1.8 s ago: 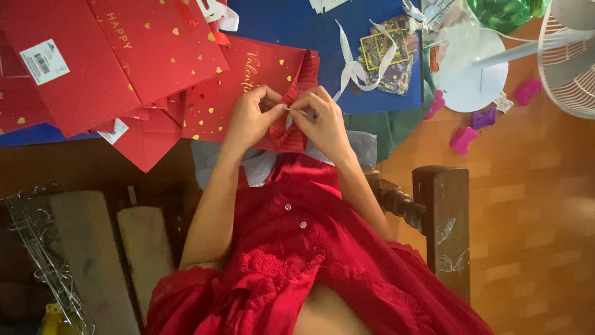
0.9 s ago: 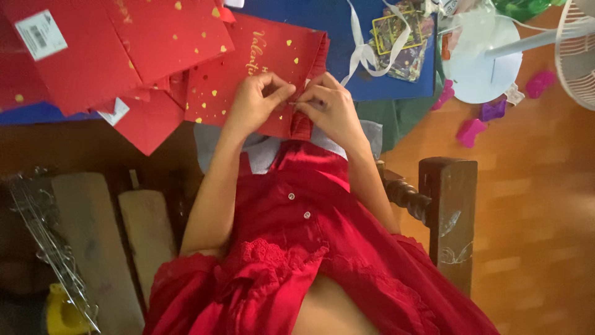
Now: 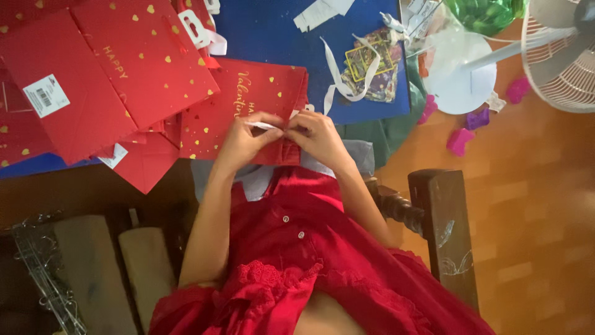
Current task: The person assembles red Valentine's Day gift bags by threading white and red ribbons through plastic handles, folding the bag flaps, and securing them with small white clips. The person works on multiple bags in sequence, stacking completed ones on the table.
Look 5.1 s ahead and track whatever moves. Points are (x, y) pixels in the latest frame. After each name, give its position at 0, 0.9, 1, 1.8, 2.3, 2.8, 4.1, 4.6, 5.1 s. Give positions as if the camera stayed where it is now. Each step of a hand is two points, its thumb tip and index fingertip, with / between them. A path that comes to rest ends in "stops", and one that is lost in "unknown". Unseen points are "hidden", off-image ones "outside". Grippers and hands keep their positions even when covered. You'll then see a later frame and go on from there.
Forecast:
white ribbon: (279, 128) (259, 114) (260, 118) (242, 103) (235, 103) (235, 89) (228, 116) (271, 157) (265, 156)
left hand: (278, 131)/(279, 124) (262, 114)/(262, 116) (272, 124)/(271, 121) (273, 121)/(274, 118) (270, 121)/(270, 115) (263, 114)/(264, 113) (209, 90)/(200, 75) (279, 112)/(280, 114) (280, 109)/(280, 116)
right hand: (288, 134)/(290, 129) (286, 134)/(287, 128) (287, 134)/(287, 126) (288, 134)/(287, 126) (289, 131)/(289, 124) (284, 131)/(287, 124) (299, 108)/(300, 98) (297, 117)/(294, 86) (295, 120)/(291, 91)

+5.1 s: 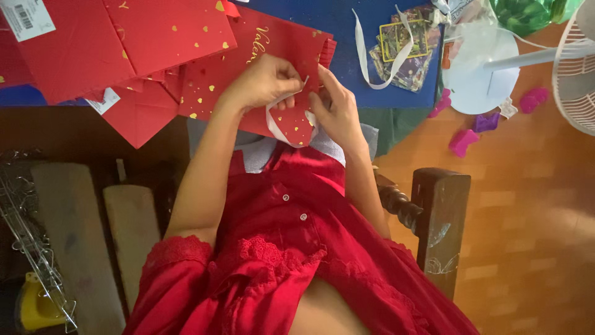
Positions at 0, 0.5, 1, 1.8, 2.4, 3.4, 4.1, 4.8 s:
red Valentine's gift bag: (257, 74) (257, 74) (261, 74) (266, 69) (268, 68) (270, 70) stops
white ribbon: (275, 129) (284, 129) (289, 130) (308, 119) (313, 115) (283, 87) (304, 116) (325, 71)
left hand: (300, 83)/(298, 89) (309, 70)/(301, 74) (313, 64)/(301, 74) (317, 64)/(310, 66) (322, 69)/(312, 67) (247, 50)/(246, 47) (329, 78)/(315, 60) (315, 68)/(309, 65)
right hand: (313, 96)/(314, 64) (312, 98)/(315, 66) (329, 86)/(319, 74) (328, 71)/(332, 69) (336, 75)/(341, 62) (334, 68)/(335, 61) (341, 74)/(331, 67) (356, 69)/(351, 68)

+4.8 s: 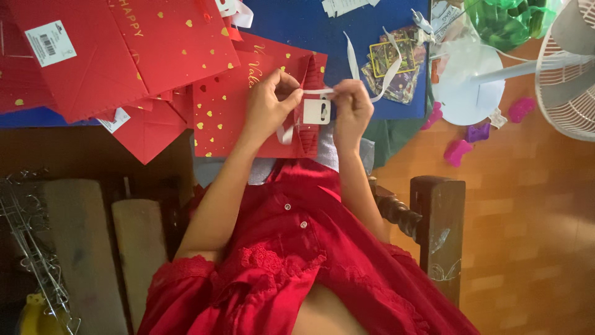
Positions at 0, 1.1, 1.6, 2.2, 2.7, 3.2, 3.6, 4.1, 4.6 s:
red Valentine's gift bag: (256, 98) (257, 100) (257, 98) (258, 95) (258, 96) (259, 94) (261, 88) (299, 73) (275, 77)
white ribbon: (311, 93) (308, 90) (322, 90) (328, 89) (305, 88) (310, 90) (308, 111) hidden hidden
left hand: (301, 91)/(295, 88) (304, 95)/(299, 92) (303, 95)/(298, 92) (304, 92)/(298, 88) (303, 93)/(295, 54) (303, 95)/(303, 61) (329, 107)/(325, 81) outside (344, 171)/(335, 149)
right hand: (341, 90)/(336, 90) (311, 94)/(312, 81) (327, 91)/(331, 87) (351, 78)/(348, 78) (309, 107)/(292, 100) (360, 106)/(358, 69) (319, 104)/(317, 88) (353, 103)/(352, 111) (332, 107)/(344, 79)

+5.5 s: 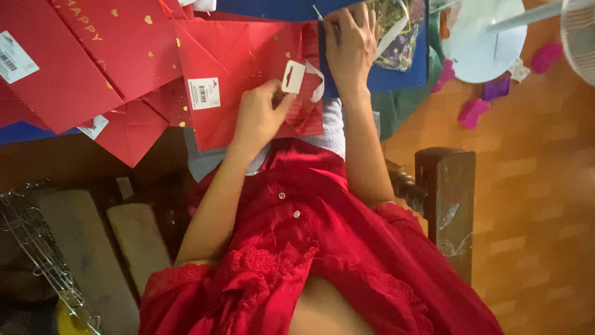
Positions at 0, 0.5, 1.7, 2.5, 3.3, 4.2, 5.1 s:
white ribbon: (316, 80) (311, 68) (312, 64) (315, 64) (314, 65) (315, 66) hidden
white ribbon: (383, 45) (370, 68) (372, 68) (288, 80) (256, 72) stops
left hand: (292, 95)/(286, 95) (288, 94)/(291, 92) (275, 74)/(275, 76) (295, 94)/(289, 87) (278, 74)/(279, 75) (282, 82)/(284, 83) (275, 80)/(274, 76)
right hand: (328, 22)/(332, 19) (303, 94)/(304, 89) (303, 92)/(305, 86) (304, 92)/(305, 88) (303, 94)/(303, 90) (303, 95)/(304, 92) (302, 93)/(303, 80)

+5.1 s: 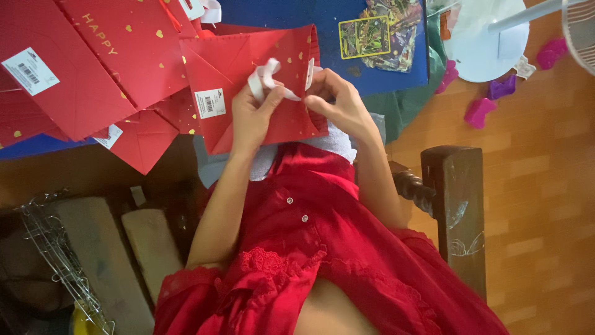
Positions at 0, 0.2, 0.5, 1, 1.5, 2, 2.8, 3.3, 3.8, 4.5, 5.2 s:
white ribbon: (264, 78) (239, 71) (228, 92) (215, 112) (234, 104) (289, 90) (296, 101) (298, 103) (301, 104) (302, 99) (286, 68)
left hand: (281, 88)/(280, 84) (259, 77)/(262, 74) (222, 82)/(216, 74) (204, 111)/(189, 101) (215, 77)/(223, 52) (289, 67)/(287, 69) (294, 76)/(294, 81) (299, 74)/(297, 79) (308, 71)/(299, 65) (300, 65)/(292, 57) (286, 65)/(278, 45)
right hand: (308, 99)/(309, 87) (310, 98)/(310, 87) (315, 93)/(313, 85) (312, 90)/(310, 82) (312, 88)/(307, 63) (308, 89)/(307, 53) (318, 78)/(304, 66) (321, 65)/(320, 62) (313, 76)/(313, 69) (312, 77)/(307, 62) (308, 76)/(311, 68)

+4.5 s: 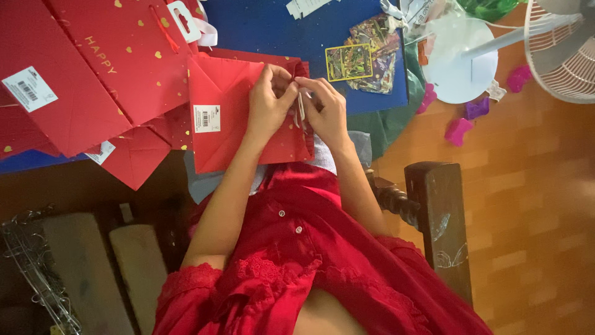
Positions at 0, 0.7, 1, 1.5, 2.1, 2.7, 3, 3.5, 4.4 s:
white ribbon: (296, 115) (281, 87) (286, 85) (291, 123) (292, 122) (293, 122) (293, 120) (309, 87) (310, 98)
left hand: (294, 85)/(286, 77) (281, 84)/(275, 66) (296, 94)/(285, 56) (294, 93)/(287, 93) (296, 94)/(291, 94) (297, 91)/(291, 96) (300, 89)/(288, 95) (304, 85)/(289, 90) (297, 82)/(285, 89)
right hand: (305, 95)/(300, 81) (301, 95)/(303, 87) (306, 96)/(302, 84) (302, 98)/(301, 86) (306, 97)/(304, 84) (308, 99)/(308, 77) (307, 95)/(305, 88) (308, 90)/(313, 85) (302, 98)/(304, 91)

